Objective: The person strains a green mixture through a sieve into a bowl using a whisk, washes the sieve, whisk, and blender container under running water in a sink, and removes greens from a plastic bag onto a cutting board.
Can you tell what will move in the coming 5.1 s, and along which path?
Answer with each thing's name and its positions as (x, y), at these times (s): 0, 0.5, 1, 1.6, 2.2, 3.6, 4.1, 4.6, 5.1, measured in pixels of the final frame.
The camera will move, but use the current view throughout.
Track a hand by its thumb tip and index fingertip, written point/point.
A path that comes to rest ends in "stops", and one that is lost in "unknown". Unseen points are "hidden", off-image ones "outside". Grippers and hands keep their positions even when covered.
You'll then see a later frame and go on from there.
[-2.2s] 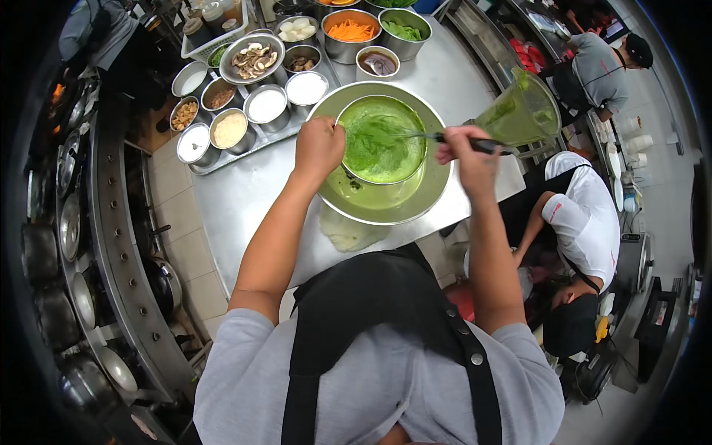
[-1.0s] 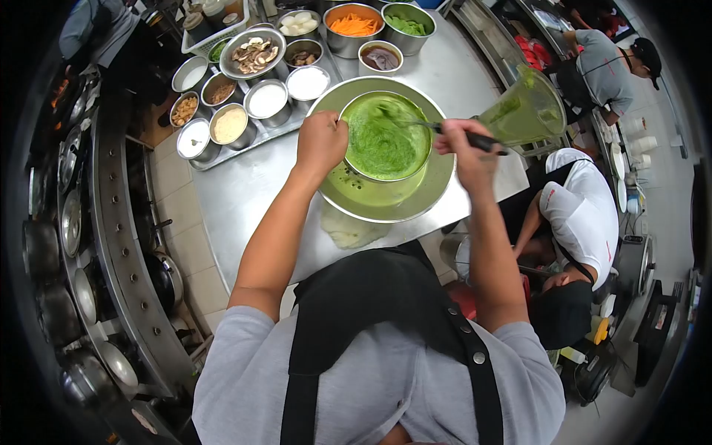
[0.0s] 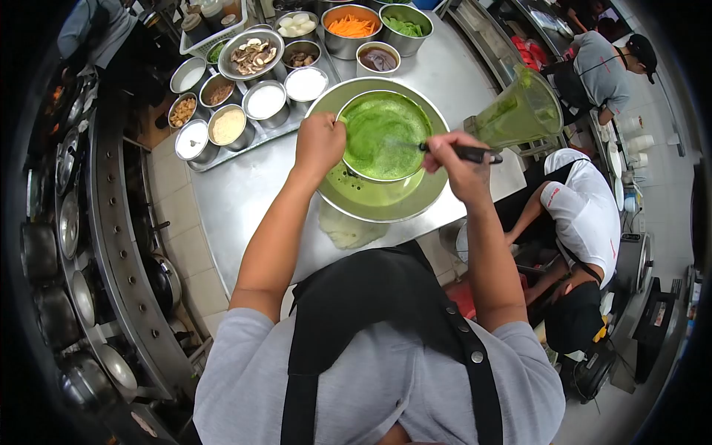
black-handled wire whisk: (423, 147) (449, 140) (437, 156) (433, 150) (430, 157) (430, 127) (449, 140) (425, 155) (424, 131)
right hand: (435, 144)/(433, 144) (465, 132)/(461, 138) (452, 145)/(449, 149) (451, 140)/(447, 145) (447, 147)/(444, 152) (446, 126)/(441, 128) (468, 132)/(462, 136) (444, 145)/(439, 149) (440, 127)/(437, 130)

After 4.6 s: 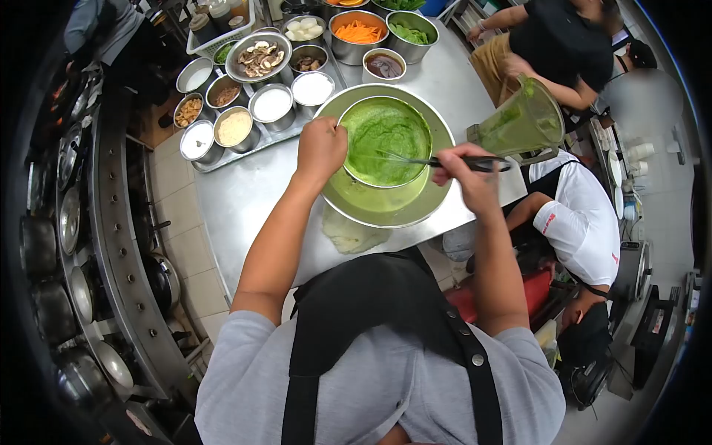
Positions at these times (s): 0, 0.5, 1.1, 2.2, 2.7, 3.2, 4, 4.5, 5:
black-handled wire whisk: (429, 162) (429, 139) (442, 140) (447, 161) (426, 149) (452, 141) (439, 166) (436, 142) (456, 157)
right hand: (448, 153)/(443, 157) (445, 135)/(442, 138) (458, 133)/(453, 139) (463, 154)/(458, 158) (441, 144)/(436, 149) (463, 134)/(460, 139) (453, 160)/(452, 166) (450, 140)/(447, 143) (471, 148)/(468, 152)

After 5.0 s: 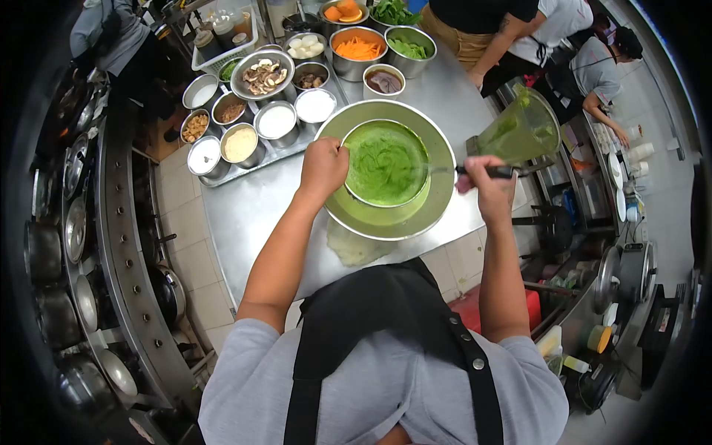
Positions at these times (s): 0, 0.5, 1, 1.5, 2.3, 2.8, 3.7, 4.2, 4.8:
black-handled wire whisk: (454, 169) (432, 174) (441, 152) (446, 167) (437, 157) (459, 170) (448, 169) (426, 162) (442, 148)
right hand: (468, 160)/(466, 164) (446, 168)/(444, 172) (455, 145)/(451, 150) (461, 159)/(459, 165) (448, 156)/(447, 160) (471, 162)/(467, 166) (464, 161)/(460, 166) (442, 161)/(439, 163) (455, 144)/(451, 148)

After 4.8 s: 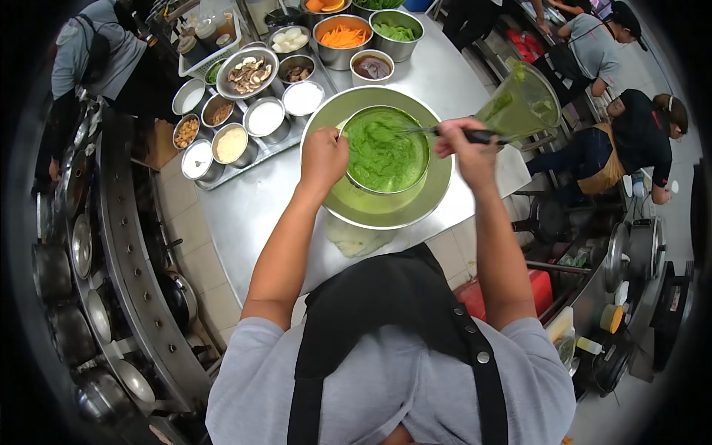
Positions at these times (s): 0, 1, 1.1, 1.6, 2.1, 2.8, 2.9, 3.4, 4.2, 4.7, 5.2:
round metal sieve: (384, 149) (373, 141) (374, 139) (386, 135) (391, 138) (392, 116) (391, 113) (389, 107) (402, 123) (403, 132) (399, 142)
black-handled wire whisk: (434, 130) (407, 192) (412, 183) (434, 168) (438, 165) (436, 146) (435, 146) (436, 144) (429, 160) (507, 151) (548, 108)
left hand: (341, 137)/(339, 145) (328, 134)/(327, 145) (328, 135)/(330, 143) (338, 139)/(338, 150) (346, 143)/(344, 159) (336, 119)/(332, 100) (335, 112)/(330, 95) (333, 99)/(331, 83) (354, 108)/(355, 104) (359, 131)/(359, 142) (358, 133)/(351, 140)
right hand: (447, 125)/(444, 130) (433, 225)/(418, 221) (432, 215)/(428, 214) (458, 189)/(455, 181) (468, 185)/(463, 178) (468, 173)/(466, 163) (468, 172)/(466, 162) (467, 178)/(468, 166) (457, 188)/(458, 180) (523, 165)/(521, 150) (570, 116)/(568, 104)

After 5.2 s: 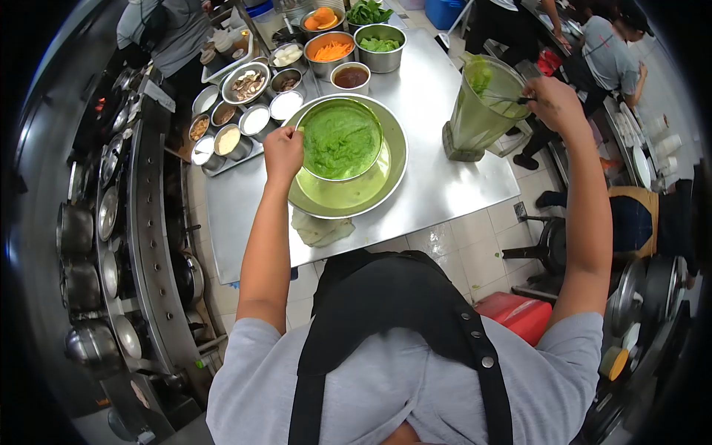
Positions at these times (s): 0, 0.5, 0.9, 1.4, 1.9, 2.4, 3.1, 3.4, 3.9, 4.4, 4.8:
round metal sieve: (339, 139) (319, 132) (330, 137) (374, 247) (381, 393) (383, 391) (380, 397) (379, 393) (379, 398) (376, 397) (383, 368)
black-handled wire whisk: (507, 99) (480, 107) hidden hidden hidden hidden hidden hidden hidden hidden hidden
left hand: (299, 131)/(297, 137) (288, 107)/(290, 108) (297, 126)/(302, 132) (343, 219)/(336, 216) (390, 378)/(387, 372) (342, 308)/(338, 306) (343, 304)/(340, 303) (340, 305)/(336, 304) (329, 311)/(326, 310) (321, 322)/(321, 320) (329, 354)/(347, 324)
right hand: (534, 104)/(531, 91) (396, 235)/(404, 230) (381, 327)/(385, 323) (334, 360)/(353, 367) (358, 385)/(364, 392) (375, 398)/(377, 394) (372, 404)/(375, 401) (371, 402)/(373, 399) (371, 403)/(371, 402) (366, 386)/(367, 394) (350, 374)/(357, 379)

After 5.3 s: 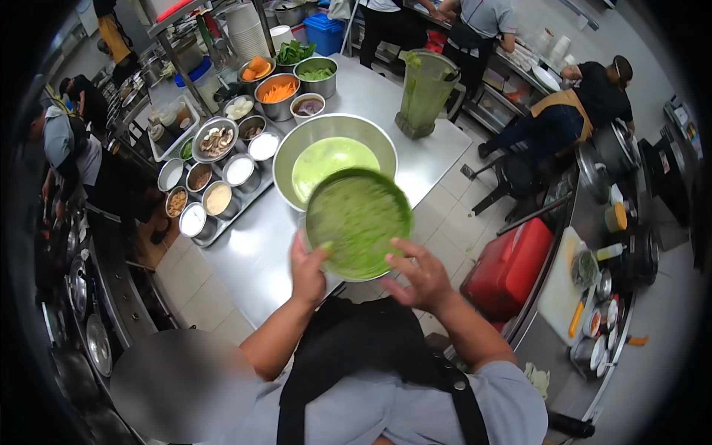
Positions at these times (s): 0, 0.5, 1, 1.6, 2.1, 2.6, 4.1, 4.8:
round metal sieve: (357, 224) (229, 318) (236, 438) outside outside hidden hidden hidden
clear blender jar: (425, 92) (425, 92) (439, 81) (255, 265) (142, 420) outside hidden hidden
left hand: (327, 244)/(322, 218) (231, 354)/(221, 338) outside outside outside unknown
right hand: (387, 277)/(392, 255) (469, 83)/(459, 87) (464, 74)/(457, 84) (216, 335)/(219, 322) (144, 428)/(146, 419) outside unknown

